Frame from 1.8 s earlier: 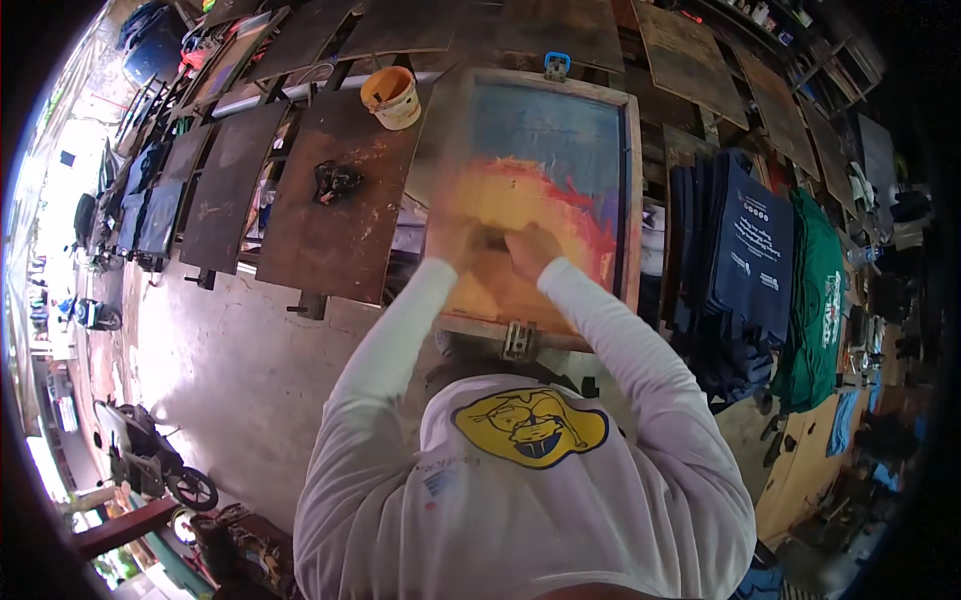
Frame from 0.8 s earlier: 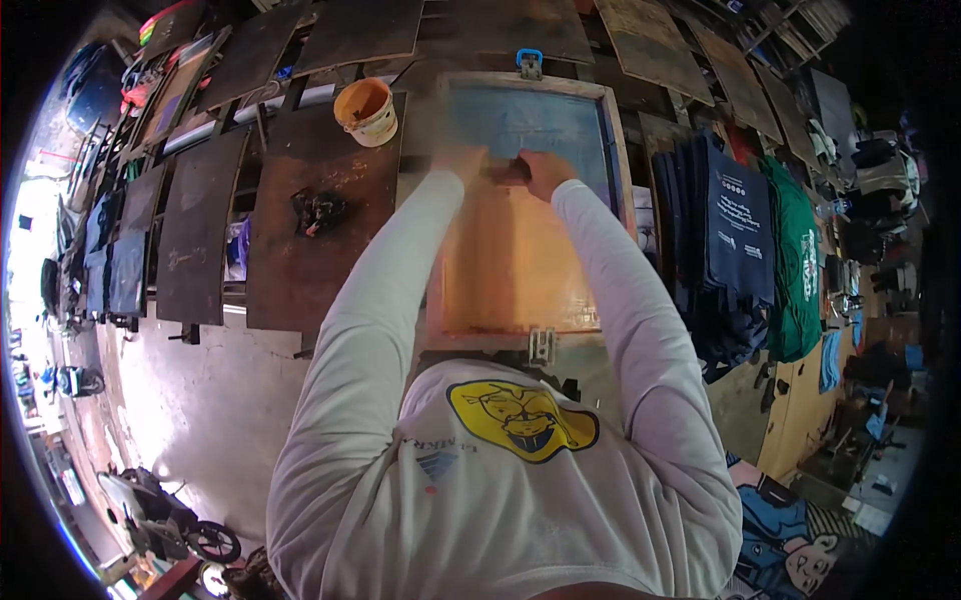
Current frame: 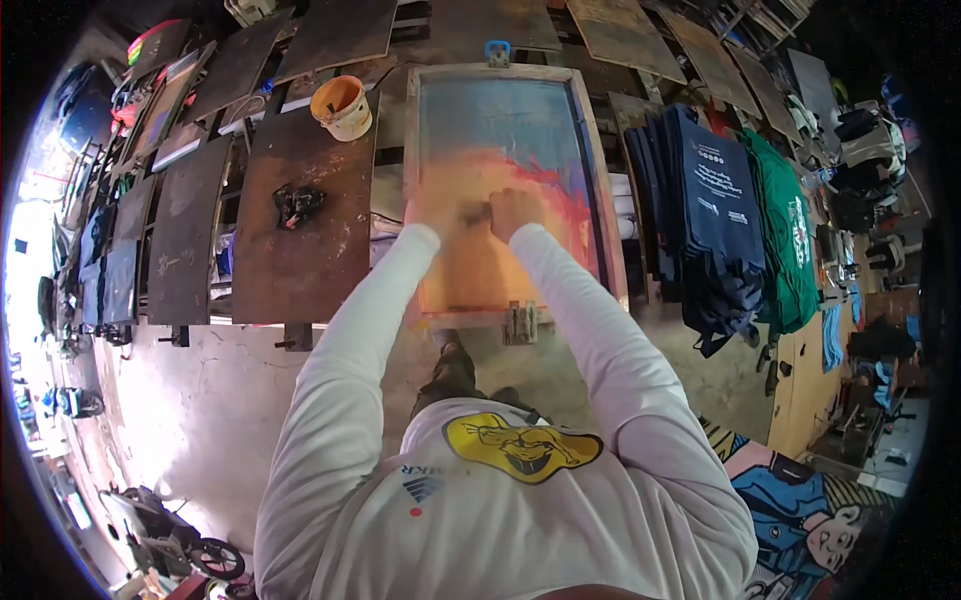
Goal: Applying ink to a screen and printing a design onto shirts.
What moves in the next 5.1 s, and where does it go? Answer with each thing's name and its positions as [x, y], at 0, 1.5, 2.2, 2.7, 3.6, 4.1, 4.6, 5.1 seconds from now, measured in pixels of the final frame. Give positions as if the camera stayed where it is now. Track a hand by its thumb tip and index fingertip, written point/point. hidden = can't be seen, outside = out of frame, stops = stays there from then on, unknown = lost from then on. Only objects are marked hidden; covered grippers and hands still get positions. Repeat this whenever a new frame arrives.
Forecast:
wooden squeegee: [476, 213] [467, 184] [478, 240] [466, 161] [471, 214] [465, 164] [471, 229] [474, 217]
left hand: [464, 213]/[454, 197] [453, 194]/[447, 175] [461, 254]/[449, 237] [452, 170]/[441, 155] [458, 225]/[445, 201] [449, 177]/[438, 161] [471, 216]/[465, 203] [457, 224]/[445, 211]
right hand: [500, 212]/[500, 206] [490, 188]/[490, 182] [502, 241]/[501, 237] [489, 164]/[491, 158] [485, 221]/[499, 211] [480, 170]/[483, 160] [486, 222]/[495, 215] [497, 219]/[500, 214]

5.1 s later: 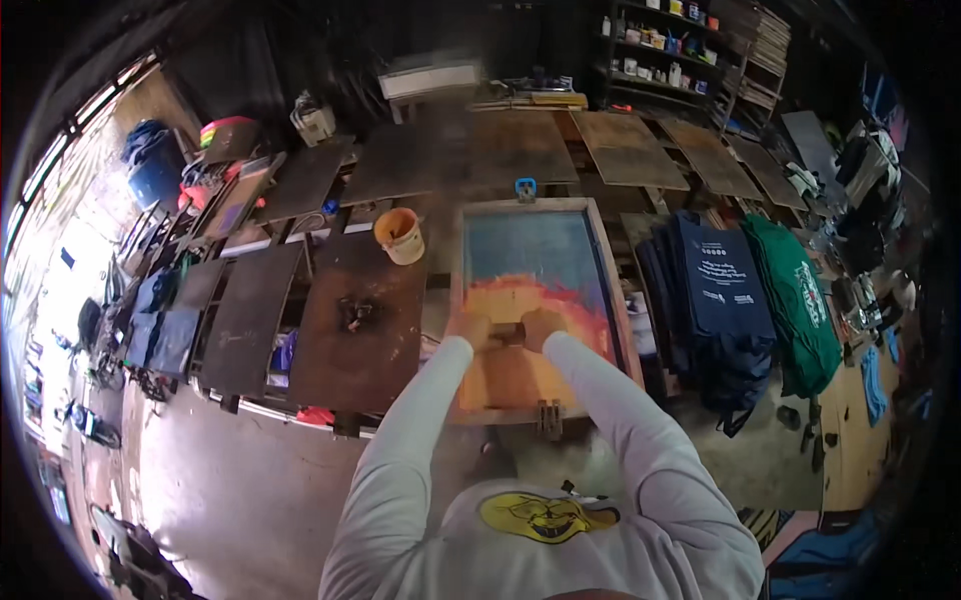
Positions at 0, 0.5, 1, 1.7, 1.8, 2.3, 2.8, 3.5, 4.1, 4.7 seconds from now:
wooden squeegee: [506, 331] [511, 323] [669, 415] [651, 430] [628, 403] [576, 318] [555, 318] [564, 325] [500, 330] [503, 363]
left hand: [492, 338]/[481, 327] [507, 322]/[500, 307] [615, 342]/[609, 340] [569, 342]/[574, 323] [562, 306]/[564, 288] [563, 290]/[592, 283] [540, 307]/[547, 301] [554, 315]/[560, 311] [484, 317]/[496, 305] [484, 373]/[483, 347]
right hand: [525, 333]/[528, 329] [545, 337]/[542, 333] [647, 444]/[653, 431] [627, 460]/[630, 451] [607, 431]/[609, 420] [568, 336]/[574, 342] [549, 338]/[561, 334] [563, 341]/[570, 342] [514, 344]/[518, 337] [520, 370]/[520, 358]

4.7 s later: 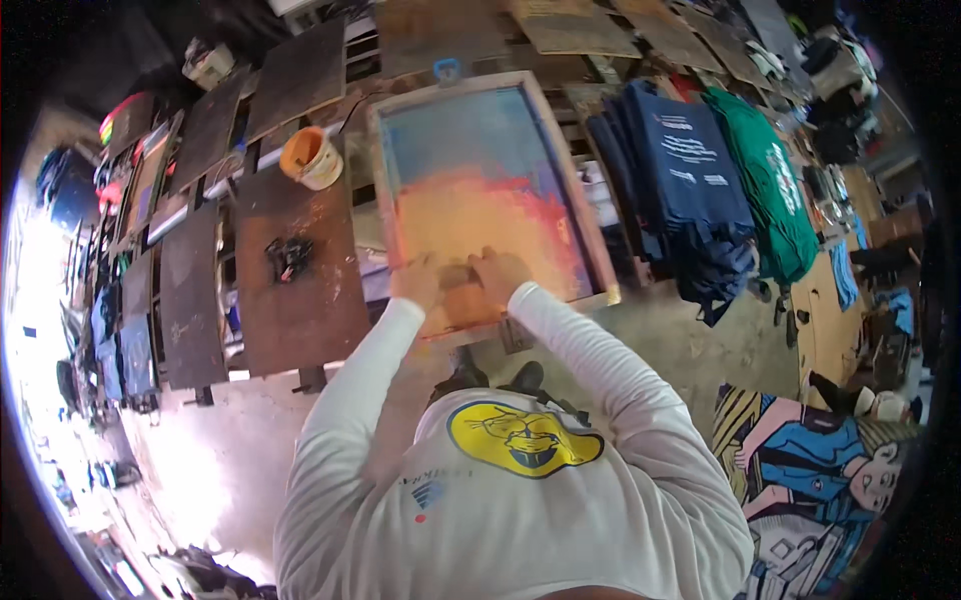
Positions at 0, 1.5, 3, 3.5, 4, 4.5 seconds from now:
wooden squeegee: [458, 274] [553, 229] [532, 224] [468, 252] [555, 220] [461, 258]
left hand: [439, 289]/[432, 261] [544, 218]/[553, 212] [525, 208]/[530, 200] [460, 231]/[467, 223] [543, 203]/[548, 198] [451, 241]/[456, 232]
right hand: [479, 281]/[475, 266] [545, 255]/[554, 255] [528, 245]/[539, 246] [473, 271]/[485, 268] [551, 239]/[564, 240] [467, 277]/[478, 274]

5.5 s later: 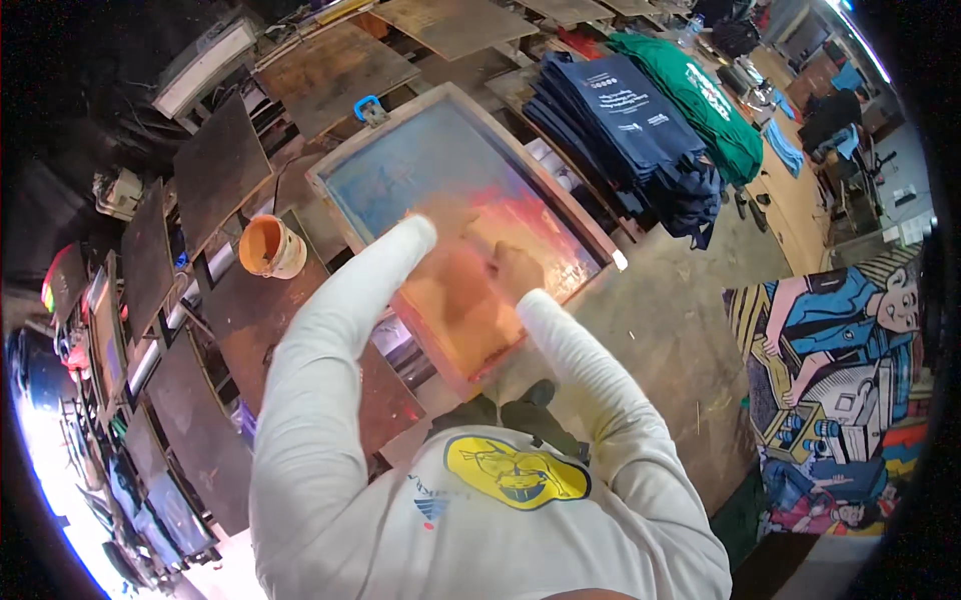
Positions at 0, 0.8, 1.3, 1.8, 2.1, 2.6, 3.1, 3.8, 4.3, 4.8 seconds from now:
wooden squeegee: [478, 246] [456, 252] [450, 298] [416, 246] [457, 300] [481, 263] [498, 260] [499, 221] [456, 304] [555, 236]
left hand: [456, 232]/[459, 224] [437, 249]/[439, 236] [433, 311]/[424, 289] [405, 266]/[391, 253] [446, 321]/[424, 305] [467, 282]/[453, 271] [473, 268]/[466, 252] [472, 222]/[468, 212] [433, 300]/[434, 284] [536, 227]/[538, 218]
right hand: [488, 264]/[498, 260] [474, 275]/[480, 264] [475, 299]/[476, 287] [431, 238]/[429, 231] [477, 289]/[474, 281] [500, 261]/[500, 253] [513, 274]/[524, 256] [509, 241]/[529, 238] [478, 323]/[490, 315] [561, 263]/[571, 253]

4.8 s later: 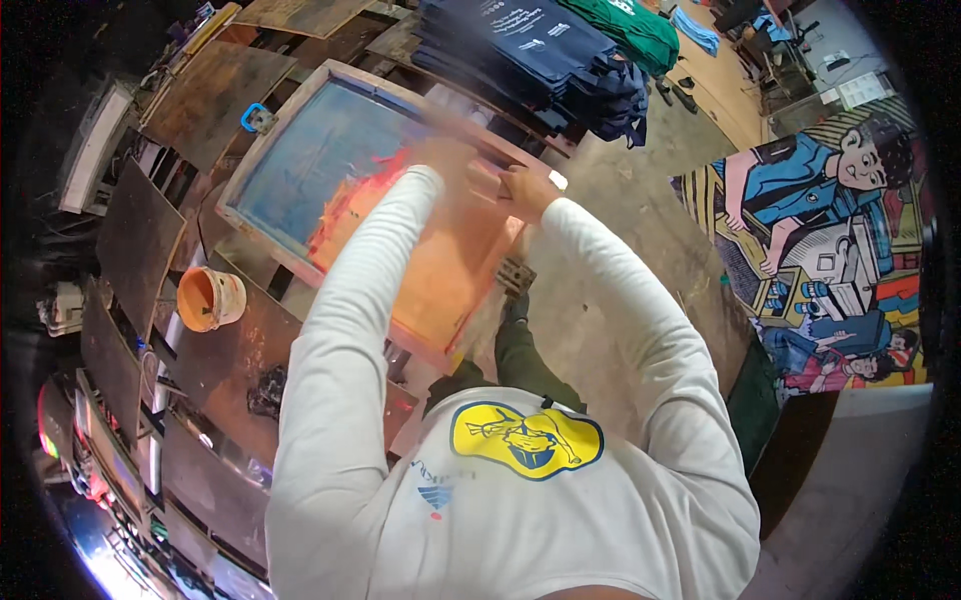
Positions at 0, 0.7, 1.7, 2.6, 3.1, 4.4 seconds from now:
wooden squeegee: [483, 177] [427, 254] [428, 256] [406, 228] [382, 237] [476, 210]
left hand: [460, 173]/[460, 164] [407, 242]/[408, 233] [415, 239]/[415, 232] [390, 221]/[394, 209] [331, 218]/[324, 199] [458, 341]/[456, 325]
right hand: [498, 202]/[505, 188] [445, 276]/[450, 263] [443, 284]/[450, 275] [421, 253]/[425, 240] [409, 247]/[412, 235] [506, 219]/[493, 211]

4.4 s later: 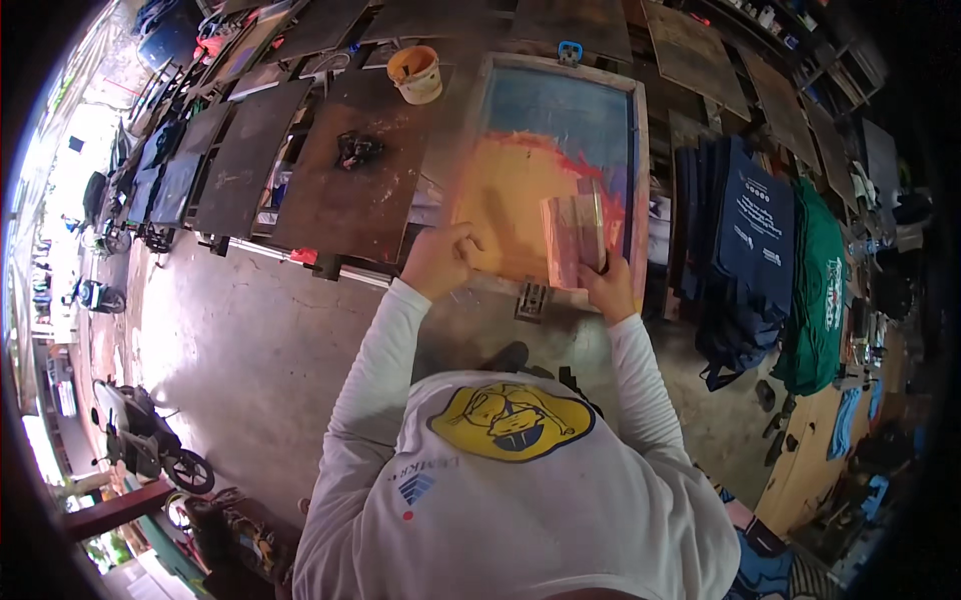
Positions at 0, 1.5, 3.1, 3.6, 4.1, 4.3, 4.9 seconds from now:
wooden squeegee: [574, 235] [510, 204] [510, 159] [512, 179] [509, 213] [521, 207] [491, 170]
left hand: [457, 254]/[470, 246] [498, 205]/[494, 186] [496, 159]/[497, 149] [489, 167]/[492, 160] [488, 217]/[488, 203] [504, 234]/[504, 215] [494, 194]/[485, 187]
right hand: [578, 264]/[581, 252] [516, 217]/[529, 208] [522, 165]/[526, 162] [533, 189]/[537, 184] [529, 216]/[529, 212] [542, 205]/[533, 197] [495, 148]/[487, 143]

